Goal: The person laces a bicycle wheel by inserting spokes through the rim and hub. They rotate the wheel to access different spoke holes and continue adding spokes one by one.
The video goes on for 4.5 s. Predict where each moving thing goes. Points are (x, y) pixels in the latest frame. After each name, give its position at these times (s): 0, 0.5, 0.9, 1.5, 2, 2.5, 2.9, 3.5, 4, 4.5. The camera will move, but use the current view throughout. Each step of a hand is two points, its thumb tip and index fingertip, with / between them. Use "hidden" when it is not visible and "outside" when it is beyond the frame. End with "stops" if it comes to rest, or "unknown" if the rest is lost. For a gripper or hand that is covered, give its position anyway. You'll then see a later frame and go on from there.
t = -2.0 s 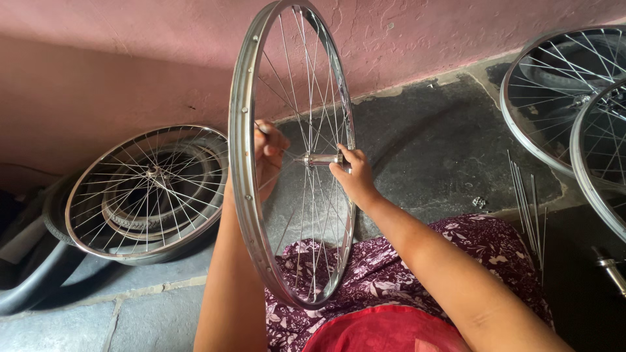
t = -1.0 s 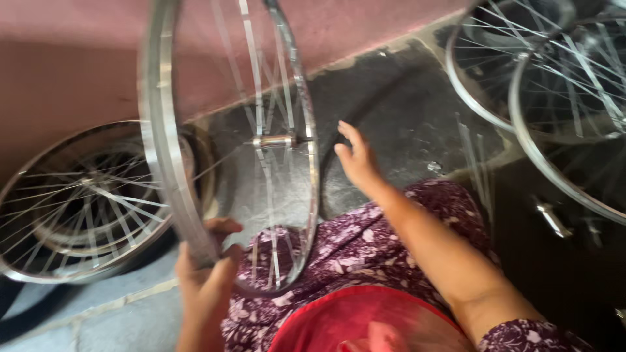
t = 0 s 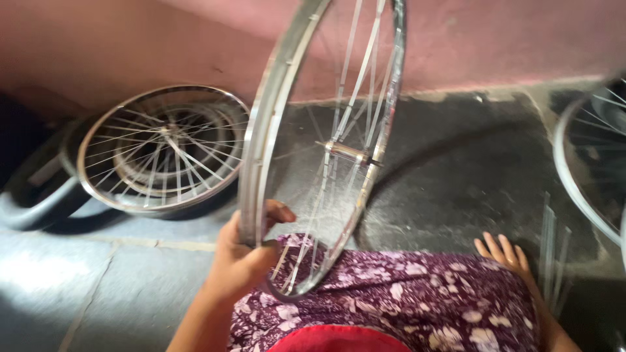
partly laced silver bicycle wheel: (340, 151) (340, 148) (339, 149) (338, 159) (312, 172) (335, 163) (326, 165) (324, 166) (313, 169) (309, 170)
small metal spoke nipple: hidden hidden hidden hidden hidden (351, 309) (348, 317) (412, 263) (353, 218) hidden
left hand: (271, 251)/(281, 215) (277, 248)/(288, 215) (283, 250)/(295, 214) (330, 251)/(332, 214) (358, 262)/(350, 232) (346, 217)/(350, 207) (376, 224)/(382, 220) (354, 207)/(364, 207) (352, 203)/(362, 201) (356, 203)/(366, 199)
right hand: (473, 272)/(477, 239) (497, 256)/(493, 241) (509, 249)/(508, 242) (436, 297)/(432, 292) (336, 329)/(333, 316) (356, 315)/(354, 305) (355, 320)/(351, 313) (416, 269)/(414, 258) (368, 228)/(358, 216) (354, 223)/(349, 210)

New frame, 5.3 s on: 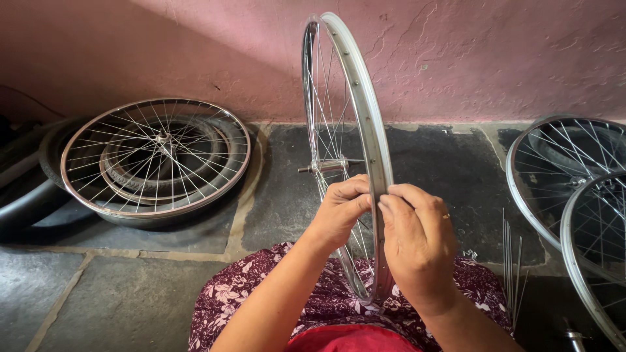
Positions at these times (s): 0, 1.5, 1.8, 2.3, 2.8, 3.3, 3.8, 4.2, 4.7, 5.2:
partly laced silver bicycle wheel: (337, 166) (334, 166) (336, 165) (336, 167) (331, 168) (329, 168) (328, 168) (328, 168) (316, 164) (317, 165)
left hand: (374, 199)/(381, 195) (373, 200)/(382, 203) (367, 209)/(376, 203) (362, 212)/(368, 207) (361, 206)/(370, 217) (360, 206)/(366, 218) (358, 204)/(366, 209) (356, 212)/(366, 211) (335, 238)/(323, 187) (263, 249)/(260, 193)
right hand: (385, 205)/(387, 196) (382, 222)/(382, 209) (376, 229)/(376, 217) (397, 240)/(396, 223) (380, 245)/(380, 230) (379, 245)/(377, 232) (378, 246)/(377, 232) (376, 246)/(375, 232) (343, 285)/(333, 272) (352, 262)/(350, 244)

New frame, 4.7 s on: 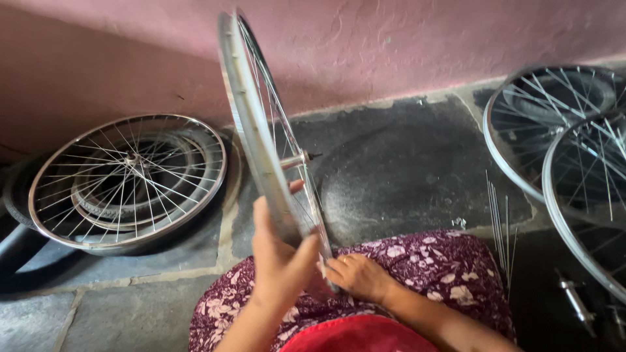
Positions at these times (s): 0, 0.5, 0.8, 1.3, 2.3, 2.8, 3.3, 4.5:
partly laced silver bicycle wheel: (286, 162) (286, 163) (298, 163) (308, 149) (334, 145) (318, 143) (319, 151) (314, 162)
left hand: (310, 237)/(289, 187) (238, 262)/(224, 206) (238, 257)/(229, 223) (217, 194)/(214, 162) (235, 173)/(245, 140) (236, 216)/(240, 183) (244, 242)/(244, 212) (270, 199)/(267, 148)
right hand: (337, 277)/(324, 266) (342, 253)/(337, 235) (344, 252)/(339, 235) (341, 227)/(333, 205) (314, 229)/(305, 224) (313, 137)/(302, 119) (312, 127)/(324, 137) (295, 176)/(292, 172)

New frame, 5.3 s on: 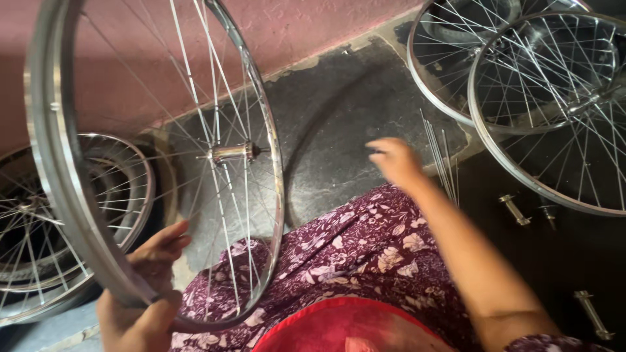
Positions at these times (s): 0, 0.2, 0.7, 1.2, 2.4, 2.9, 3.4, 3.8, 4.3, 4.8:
partly laced silver bicycle wheel: (217, 154) (224, 150) (215, 159) (218, 154) (225, 141) (222, 134) (213, 144) (217, 141) stops
left hand: (174, 298)/(169, 253) (159, 292)/(149, 251) (111, 275)/(134, 271) (110, 278)/(125, 287) (148, 290)/(146, 269) (127, 272)/(124, 251) (121, 291)/(98, 299) (123, 302)/(101, 301) (128, 299)/(113, 301) (127, 308)/(130, 290)
right hand: (375, 159)/(372, 146) (424, 170)/(417, 160) (389, 185)/(384, 160) (413, 155)/(413, 147) (394, 146)/(391, 140) (262, 151)/(258, 142) (264, 168)/(268, 162) (257, 175)/(264, 168) stops

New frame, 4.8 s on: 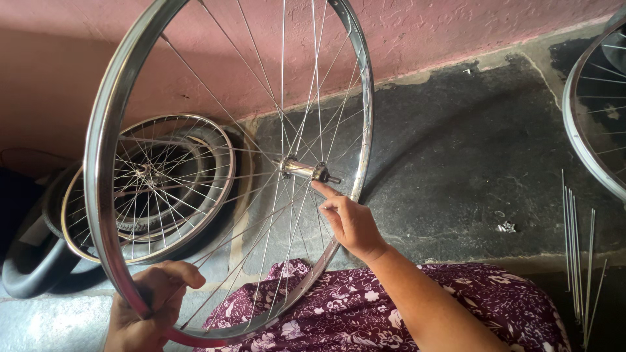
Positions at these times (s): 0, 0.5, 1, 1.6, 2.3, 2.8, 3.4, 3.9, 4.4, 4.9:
partly laced silver bicycle wheel: (293, 168) (296, 166) (289, 167) (277, 200) (285, 208) (290, 200) (286, 206) (278, 209) (277, 207) (284, 202)
small metal spoke nipple: hidden hidden hidden outside outside (408, 309) (365, 287) hidden hidden hidden
left hand: (168, 316)/(175, 300) (173, 318)/(175, 301) (283, 272)/(285, 247) (313, 277)/(329, 268) (337, 279)/(351, 269) (364, 261)/(373, 252) (369, 253)/(377, 241) (368, 253)/(378, 244) (377, 271)/(392, 265) (366, 275)/(377, 286)
right hand: (323, 208)/(330, 204) (352, 189)/(353, 185) (350, 284)/(334, 287) outside outside (414, 311)/(419, 302) (373, 283)/(376, 284) (366, 293)/(358, 296) (391, 316)/(375, 304) (431, 250)/(436, 224)

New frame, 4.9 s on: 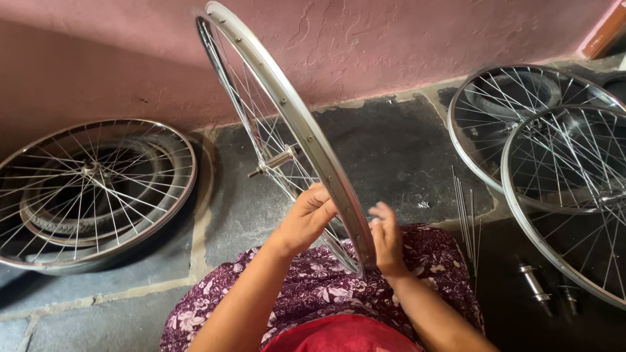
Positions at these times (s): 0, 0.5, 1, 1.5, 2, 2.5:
partly laced silver bicycle wheel: (286, 156) (283, 157) (286, 157) (286, 153) (281, 148) (267, 155)
left hand: (346, 204)/(353, 212) (338, 206)/(348, 212) (339, 209)/(346, 209) (326, 193)/(341, 185) (258, 58)/(230, 2) (230, 55)/(208, 43)
right hand: (378, 216)/(380, 198) (368, 221)/(368, 204) (354, 232)/(361, 208) (371, 263)/(363, 231) (365, 236)/(375, 217) (468, 257)/(474, 247)

